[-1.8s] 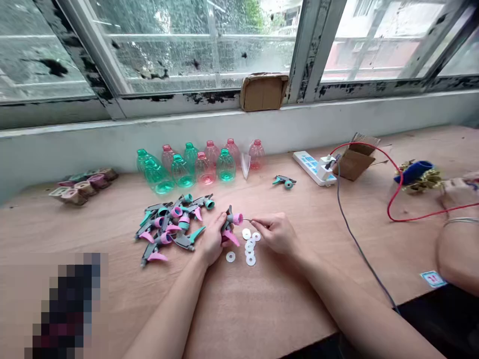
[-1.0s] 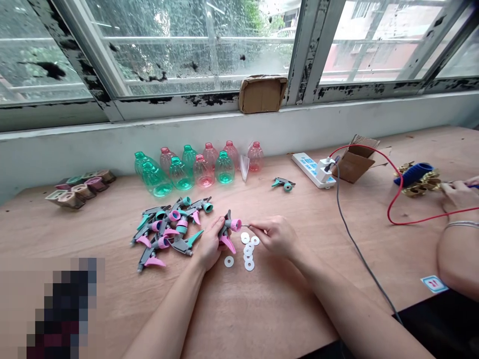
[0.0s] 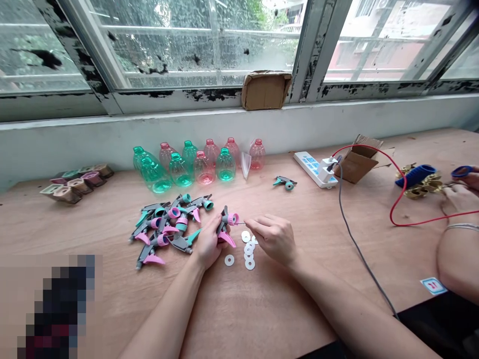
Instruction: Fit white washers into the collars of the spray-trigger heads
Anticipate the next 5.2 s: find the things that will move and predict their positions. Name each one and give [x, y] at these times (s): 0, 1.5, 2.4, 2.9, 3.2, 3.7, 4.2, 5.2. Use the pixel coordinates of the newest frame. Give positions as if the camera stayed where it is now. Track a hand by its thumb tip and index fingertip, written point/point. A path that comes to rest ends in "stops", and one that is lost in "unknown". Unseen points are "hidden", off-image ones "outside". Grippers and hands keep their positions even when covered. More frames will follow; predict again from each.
pink and grey spray-trigger head: [227, 224] [233, 230] [235, 229] stops
metal tweezers: [251, 223] [256, 231] [256, 234] [255, 220] [256, 222] [258, 225] [254, 231] [254, 229]
left hand: [223, 214]/[226, 221] [229, 218]/[232, 226] [232, 217]/[233, 226] [228, 217]/[228, 215] [231, 221]/[234, 218] [235, 228]/[235, 218] [233, 220]/[238, 221] [231, 218]/[236, 219]
right hand: [250, 227]/[243, 225] [249, 234]/[253, 246] [251, 234]/[255, 246] [257, 224]/[248, 224] [258, 225]/[253, 228] [257, 227]/[254, 232] [252, 231]/[248, 235] [252, 230]/[252, 241]

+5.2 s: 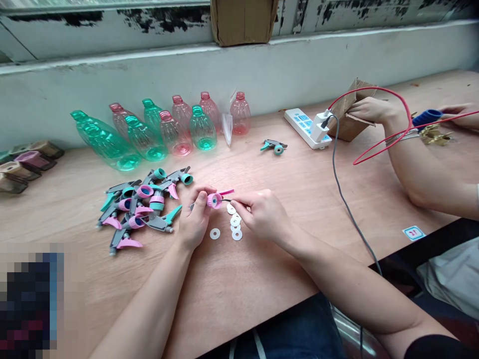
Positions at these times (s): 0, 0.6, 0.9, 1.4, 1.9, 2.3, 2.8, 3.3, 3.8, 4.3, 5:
pink and grey spray-trigger head: [213, 200] [212, 202] [209, 200] [208, 205] [204, 201] [205, 201] [206, 202] [195, 198] [196, 199] [162, 190] hidden
metal tweezers: [235, 202] [234, 204] [231, 205] [231, 205] [228, 206] [228, 206] [229, 205] [244, 207] [251, 201] [254, 181] [277, 140]
white washer: [215, 200] [213, 202] [212, 203] [210, 205] [206, 201] [207, 201] [211, 201] [230, 208] stops
left hand: [206, 193]/[213, 193] [207, 194]/[212, 195] [202, 189]/[206, 192] [201, 190]/[205, 195] [194, 188]/[201, 192] [193, 190]/[201, 192] [195, 189]/[203, 194] [185, 187]/[190, 190] [183, 190]/[189, 192] [169, 195]/[173, 175] [213, 207]/[216, 192]
right hand: [233, 203]/[234, 214] [231, 205]/[236, 215] [229, 206]/[232, 213] [229, 207]/[230, 210] [226, 208]/[214, 206] [225, 206]/[216, 210] [222, 206]/[211, 203] [235, 209]/[233, 214] [254, 202]/[259, 211] [253, 185]/[248, 184] [268, 150]/[274, 151]

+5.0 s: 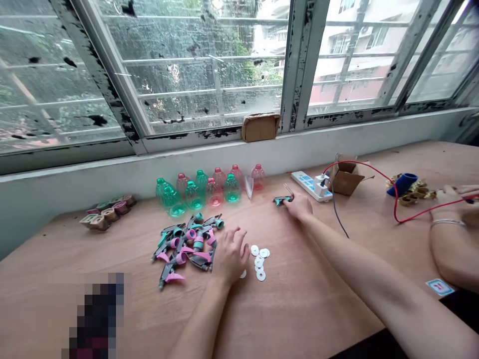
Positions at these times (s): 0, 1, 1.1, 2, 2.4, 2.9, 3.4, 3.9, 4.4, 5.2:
metal tweezers: [291, 193] [259, 230] [256, 227] [258, 235] [258, 235] [259, 232] [259, 233] [259, 233] [252, 243] [259, 241]
teal and grey spray-trigger head: [284, 199] [244, 236] [240, 238] [239, 236] [239, 237] [239, 235] [238, 235] [238, 235] [230, 244] [239, 245]
white washer: hidden hidden [242, 234] [243, 235] [243, 234] [244, 232] [244, 232] [244, 232] [231, 244] [246, 245]
left hand: [245, 245]/[247, 232] [240, 232]/[241, 230] [236, 232]/[236, 230] [237, 232]/[236, 229] [235, 231]/[236, 232] [235, 231]/[234, 233] [234, 232]/[234, 231] [239, 234]/[239, 234] [232, 232]/[235, 245] [239, 234]/[242, 249]
right hand: [284, 201]/[289, 201] [248, 239]/[254, 236] [254, 232]/[254, 235] [257, 237]/[251, 235] [257, 238]/[251, 236] [259, 235]/[253, 233] [260, 235]/[257, 238] [260, 237]/[257, 237] [255, 245]/[249, 242] [257, 243]/[251, 242]

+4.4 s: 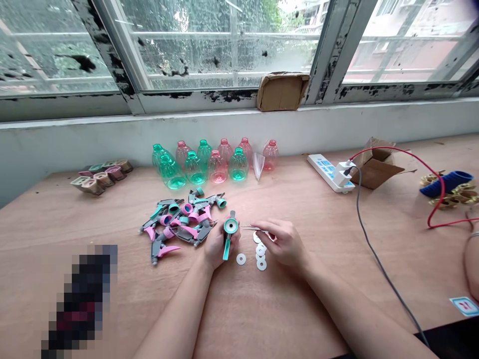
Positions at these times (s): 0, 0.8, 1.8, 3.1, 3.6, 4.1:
teal and grey spray-trigger head: [230, 231] [242, 234] [239, 227] stops
white washer: [231, 226] [247, 230] [247, 223] [241, 222] stops
right hand: [258, 232]/[251, 227] [261, 229]/[253, 228] [264, 225]/[264, 232] [262, 228]/[253, 229] [256, 230]/[251, 228] [255, 229]/[252, 225]

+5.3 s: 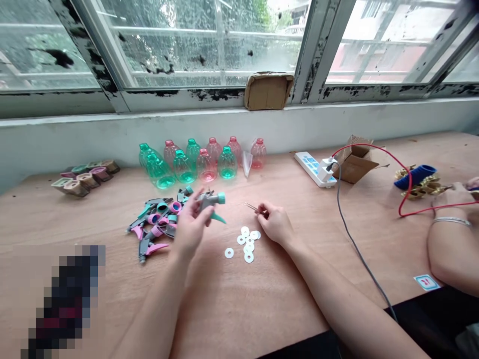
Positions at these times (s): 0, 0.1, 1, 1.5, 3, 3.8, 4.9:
metal tweezers: [257, 209] [257, 209] [256, 210] [253, 210] [270, 205] [278, 212] [278, 212]
teal and grey spray-trigger head: [211, 201] [185, 195] stops
left hand: [214, 209]/[206, 193] [191, 197]/[179, 187] [235, 219]/[234, 227] [233, 222]/[233, 229] [232, 223]/[232, 231] [232, 222]/[232, 230] [219, 219]/[215, 208]
right hand: [261, 216]/[256, 215] [260, 215]/[255, 214] [258, 213]/[256, 212] [255, 214]/[254, 214] [270, 205]/[268, 203] [250, 219]/[247, 223] [251, 220]/[248, 224]

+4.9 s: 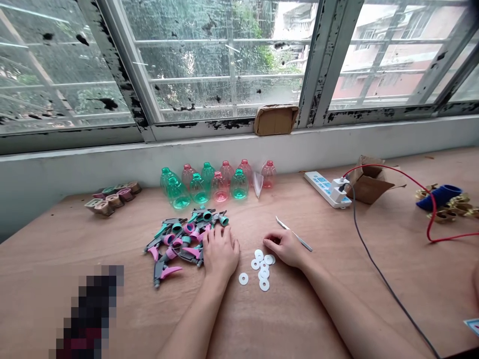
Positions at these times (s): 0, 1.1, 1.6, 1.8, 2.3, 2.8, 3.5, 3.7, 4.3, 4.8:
teal and grey spray-trigger head: [219, 218] [219, 218] [219, 218] [219, 218] [219, 218] [232, 225] [251, 232] [251, 235] [249, 234] [255, 239]
white washer: [258, 254] [258, 254] [258, 254] [258, 253] [243, 229] [243, 229] hidden hidden hidden hidden
left hand: [234, 238]/[230, 227] [219, 233]/[225, 225] [226, 233]/[228, 227] [223, 234]/[228, 230] [226, 234]/[227, 224] [225, 226]/[225, 224] [241, 234]/[237, 226] [245, 236]/[240, 229] [251, 242]/[251, 230] [254, 249]/[261, 234]
right hand: [266, 240]/[264, 245] [267, 241]/[264, 246] [263, 257]/[256, 254] [262, 256]/[259, 255] [261, 249]/[264, 251] [258, 243]/[256, 245] [256, 239]/[257, 241] [254, 242]/[256, 244] [256, 241]/[256, 243] [256, 241]/[258, 238]

